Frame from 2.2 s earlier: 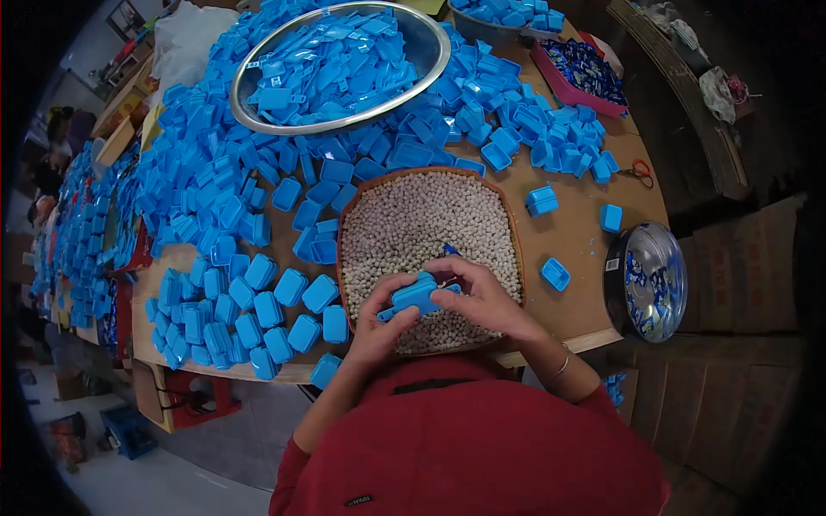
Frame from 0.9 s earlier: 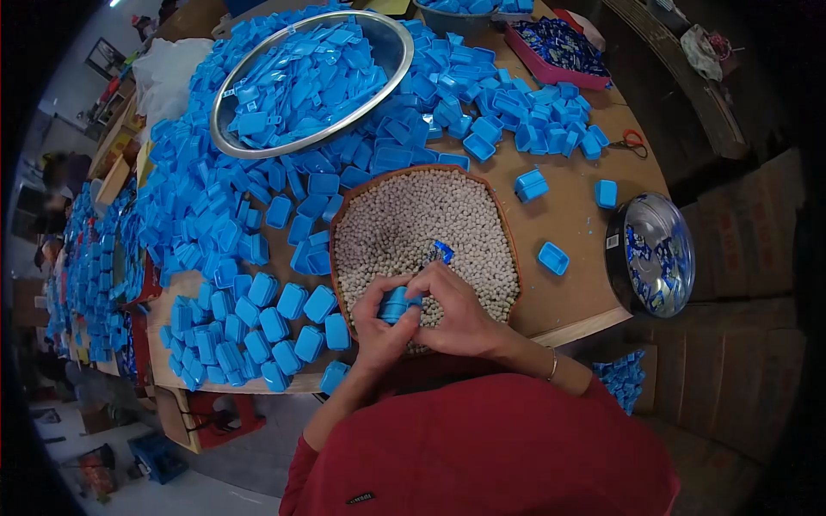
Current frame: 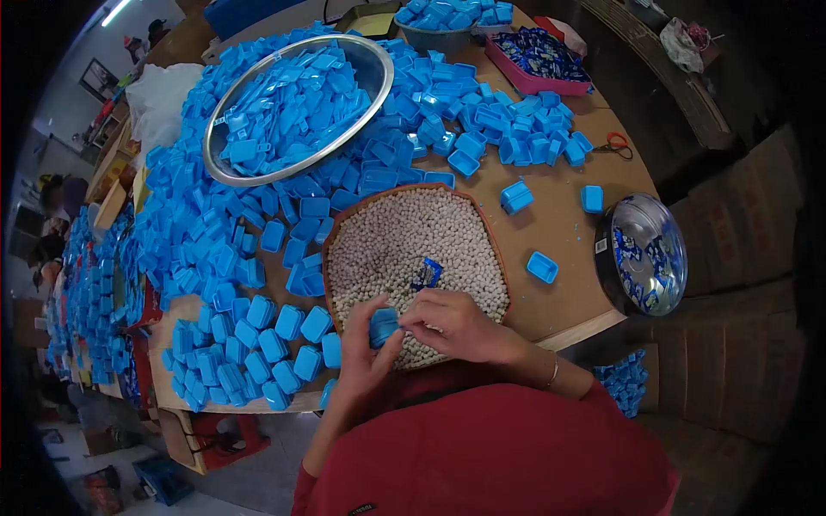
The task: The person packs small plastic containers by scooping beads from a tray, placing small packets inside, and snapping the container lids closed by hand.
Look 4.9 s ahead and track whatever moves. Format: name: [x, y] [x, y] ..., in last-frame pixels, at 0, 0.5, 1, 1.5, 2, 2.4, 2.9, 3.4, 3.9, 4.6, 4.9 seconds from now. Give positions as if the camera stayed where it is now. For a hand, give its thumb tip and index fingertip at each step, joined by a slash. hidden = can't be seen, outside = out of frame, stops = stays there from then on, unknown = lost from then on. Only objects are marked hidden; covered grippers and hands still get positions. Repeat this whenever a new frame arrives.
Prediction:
closed blue plastic container: [383, 326] [386, 339] [289, 303] hidden hidden hidden hidden hidden hidden hidden hidden
blue container base: [516, 197] [516, 197] [510, 198] [488, 228] [439, 258] [405, 249] [415, 284] [387, 325] [403, 325] [398, 318] [396, 302]
blue container base: hidden hidden hidden [188, 298] [362, 262] [364, 298] [393, 319] [428, 315] stops
left hand: [402, 335]/[383, 300] [406, 337]/[385, 322] [293, 294]/[280, 287] [198, 290]/[188, 289] [363, 265]/[359, 258] [369, 309]/[356, 289] [376, 315]/[363, 281] [379, 322]/[380, 302] [386, 323]/[393, 307] [400, 310]/[395, 303] [390, 299]/[391, 291]
right hand: [410, 328]/[409, 323] [413, 339]/[415, 336] [500, 209]/[508, 194] [486, 247]/[497, 221] [440, 274]/[428, 242] [412, 267]/[399, 230] [427, 312]/[412, 262] [460, 302]/[454, 296] [429, 308]/[421, 299] [481, 217]/[480, 211] [506, 202]/[506, 197]

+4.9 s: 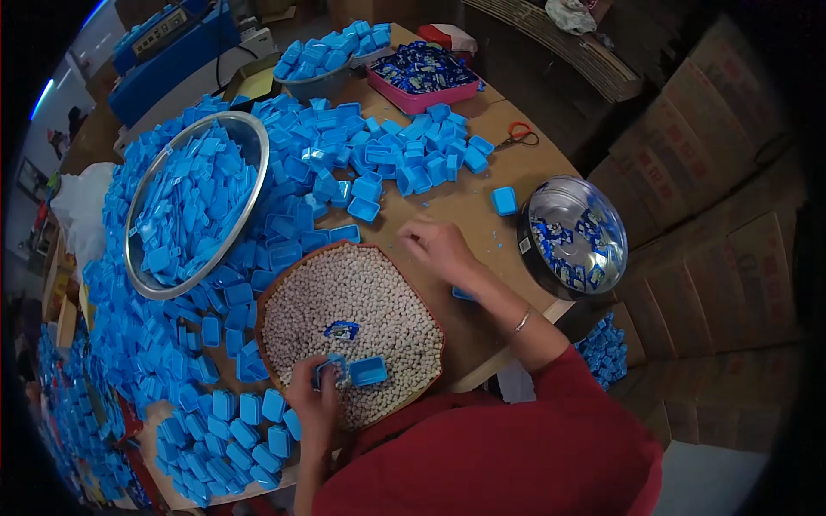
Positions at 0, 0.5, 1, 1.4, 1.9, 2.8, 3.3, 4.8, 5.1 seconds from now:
blue container base: [330, 372] [320, 379] [323, 373] [332, 381] [331, 389] [326, 391] [333, 387] [335, 386] [329, 393]
blue container half: hidden [460, 173] [393, 266] [359, 300] [358, 310] [312, 340] [372, 317] [339, 379] [336, 385]
blue container half: hidden [463, 172] [403, 262] [369, 288] [366, 300] [320, 334] [368, 298] stops
left hand: [325, 369]/[323, 363] [310, 378]/[311, 365] [309, 370]/[315, 358] [321, 377]/[325, 365] [321, 393]/[318, 377] [310, 351]/[300, 317] [345, 404]/[325, 369] [356, 389]/[335, 366] [355, 395]/[332, 367]
right hand: [408, 241]/[407, 237] [463, 178]/[465, 163] [409, 283]/[401, 252] [376, 305]/[366, 281] [375, 325]/[360, 290] [345, 347]/[334, 317] [384, 314]/[381, 302] [359, 389]/[324, 365] [355, 395]/[321, 375]

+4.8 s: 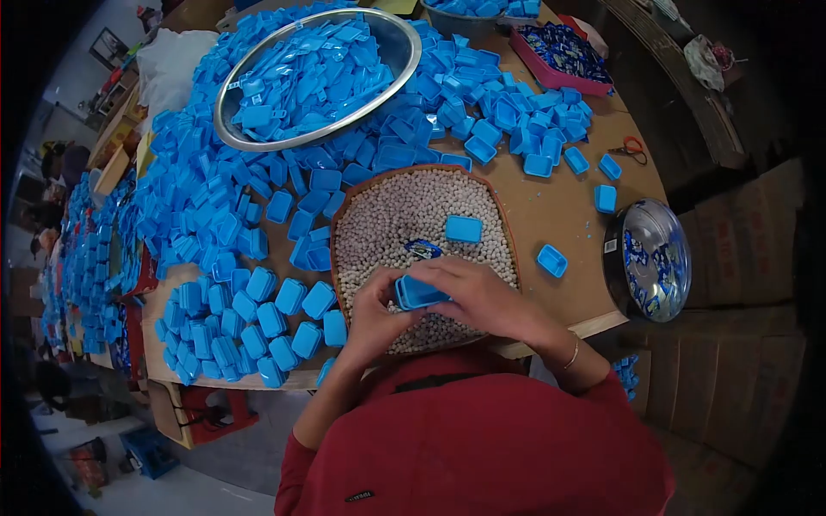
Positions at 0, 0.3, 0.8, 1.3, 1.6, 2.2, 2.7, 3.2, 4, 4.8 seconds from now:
blue container base: [409, 298] [405, 301] [410, 296] [398, 294] [389, 296] [396, 302] [379, 288] stops
blue container half: [422, 290] [418, 294] [421, 285] [407, 286] [394, 289] [399, 293] [380, 280] stops
bunch of blue foil packets: hidden hidden hidden hidden hidden hidden hidden hidden [643, 237] [416, 207]
left hand: [423, 311]/[412, 279] [423, 315]/[413, 278] [427, 313]/[421, 275] [422, 312]/[411, 272] [411, 308]/[404, 273] [401, 308]/[395, 283] [379, 280]/[374, 269] [374, 284]/[374, 272] [377, 286]/[379, 268] [380, 279]/[383, 269]
right hand: [435, 308]/[416, 268] [429, 312]/[411, 277] [438, 305]/[417, 268] [427, 303]/[405, 268] [417, 314]/[397, 275] [418, 311]/[408, 275] [377, 187]/[371, 175] [590, 187]/[594, 175] [631, 232]/[642, 234] [439, 227]/[439, 214]

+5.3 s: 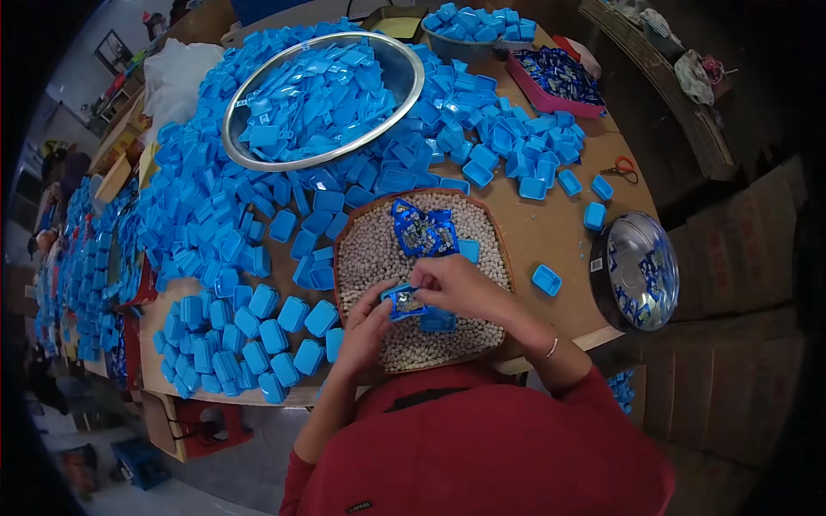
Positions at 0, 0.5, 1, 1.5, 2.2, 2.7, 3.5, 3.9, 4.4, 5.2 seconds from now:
blue container base: [403, 304] [392, 301] [406, 301] [394, 296] [388, 302] [385, 296] [388, 315] [390, 314] [389, 316] [389, 293]
blue container half: [401, 301] [391, 298] [404, 297] [394, 292] [388, 299] [385, 292] [388, 313] [390, 313] [389, 314] [391, 296]
small blue foil packet: [408, 302] [391, 297] [410, 300] [397, 294] [393, 299] [389, 293] hidden hidden hidden hidden
flat blue lid with tab: hidden hidden hidden hidden [365, 96] [394, 253] [384, 312] [386, 312] [386, 313] [395, 301]
left hand: [386, 300]/[393, 284] [399, 299]/[392, 282] [397, 298]/[405, 276] [381, 295]/[391, 275] [388, 298]/[386, 285] [391, 308]/[381, 281] [407, 329]/[391, 288] [408, 330]/[392, 289] [402, 333]/[391, 292] [394, 320]/[372, 279]
right hand: [417, 293]/[420, 285] [453, 236]/[455, 216] [424, 292]/[404, 275] [416, 320]/[406, 300] [368, 104]/[356, 90] [410, 271]/[404, 250] [417, 320]/[400, 308] [418, 322]/[405, 310] [421, 326]/[409, 314] [397, 312]/[396, 260]

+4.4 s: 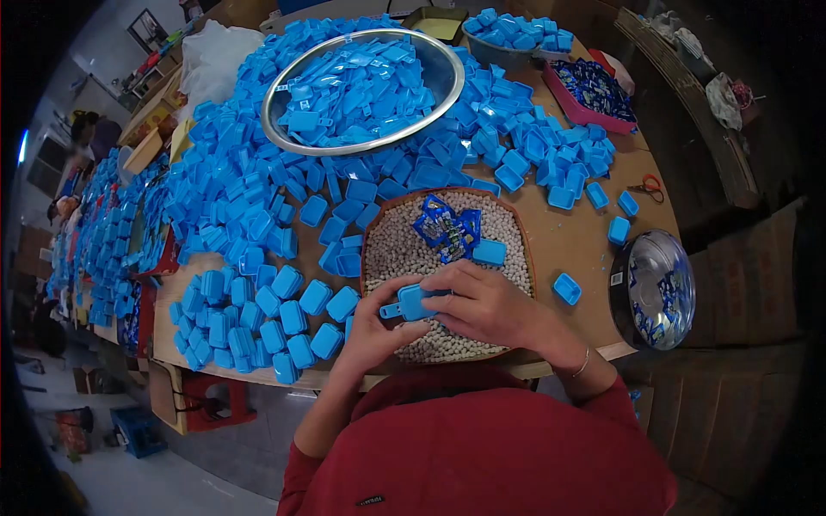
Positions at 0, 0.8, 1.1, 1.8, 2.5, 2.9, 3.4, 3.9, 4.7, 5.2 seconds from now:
blue container base: [414, 304] [416, 283] [419, 297] [415, 293] [389, 313] [385, 321] [294, 306] hidden hidden hidden
blue container base: [451, 313] [451, 313] [451, 313] [451, 313] [451, 313] [453, 314] [456, 314] [485, 276] [387, 316] [425, 310]
blue container half: [414, 303] [418, 285] [419, 299] [416, 296] [389, 315] [385, 323] [295, 306] hidden hidden hidden
flat blue lid with tab: [412, 302] [421, 291] [420, 304] [416, 302] [390, 321] [386, 329] [298, 307] hidden hidden hidden
left hand: [425, 323]/[418, 282] [418, 309]/[401, 267] [438, 316]/[426, 270] [410, 314]/[389, 272] [412, 318]/[377, 277] [405, 323]/[388, 293] [294, 291]/[287, 286] [377, 298]/[368, 283] [389, 329]/[382, 301] [422, 329]/[418, 296]
right hand: [445, 317]/[434, 304] [422, 301]/[426, 252] [420, 315]/[429, 272] [422, 317]/[430, 269] [420, 312]/[418, 306] [412, 319]/[413, 315] [473, 310]/[469, 308] [498, 280]/[493, 285] [436, 336]/[428, 319] [468, 299]/[456, 286]

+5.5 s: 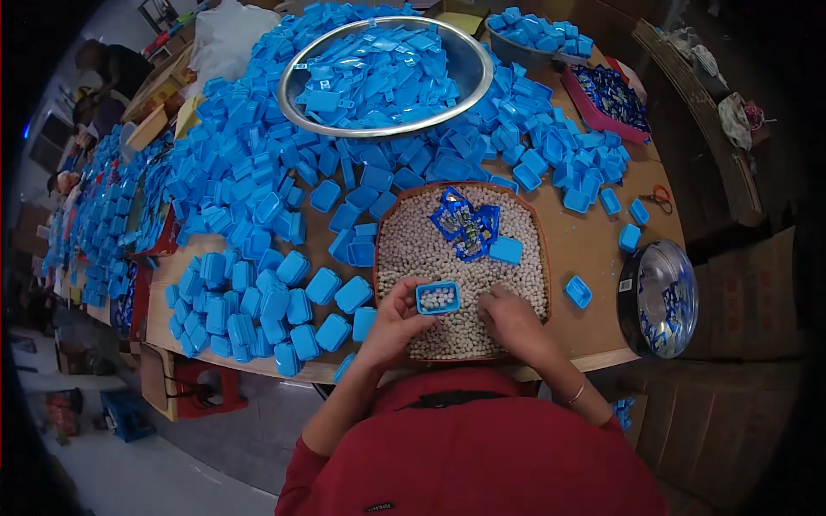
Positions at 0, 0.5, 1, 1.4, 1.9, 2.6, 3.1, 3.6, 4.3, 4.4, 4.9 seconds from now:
blue container base: [438, 298] [435, 295] [438, 296] [436, 296] [443, 300] [445, 302] [449, 304] [445, 316] [450, 311] [449, 309] [427, 286]
blue container half: [505, 249] [505, 249] [505, 249] [505, 249] [507, 249] [493, 296] [489, 292] [450, 314] [448, 322] [446, 321] [422, 283]
left hand: [434, 318]/[429, 283] [434, 319]/[428, 281] [435, 317]/[428, 280] [432, 319]/[426, 280] [437, 320]/[434, 285] [440, 321]/[437, 284] [443, 328]/[442, 289] [444, 334]/[445, 298] [446, 322]/[447, 302] [444, 321]/[446, 301] [422, 284]/[421, 272]
right hand: [492, 312]/[488, 305] [479, 295]/[474, 287] [481, 303]/[478, 296] [503, 299]/[496, 288] [530, 274]/[528, 256] [509, 300]/[506, 287] [488, 311]/[485, 275] [459, 329]/[444, 295] [469, 329]/[468, 296] [465, 328]/[466, 296] [468, 189]/[469, 176]

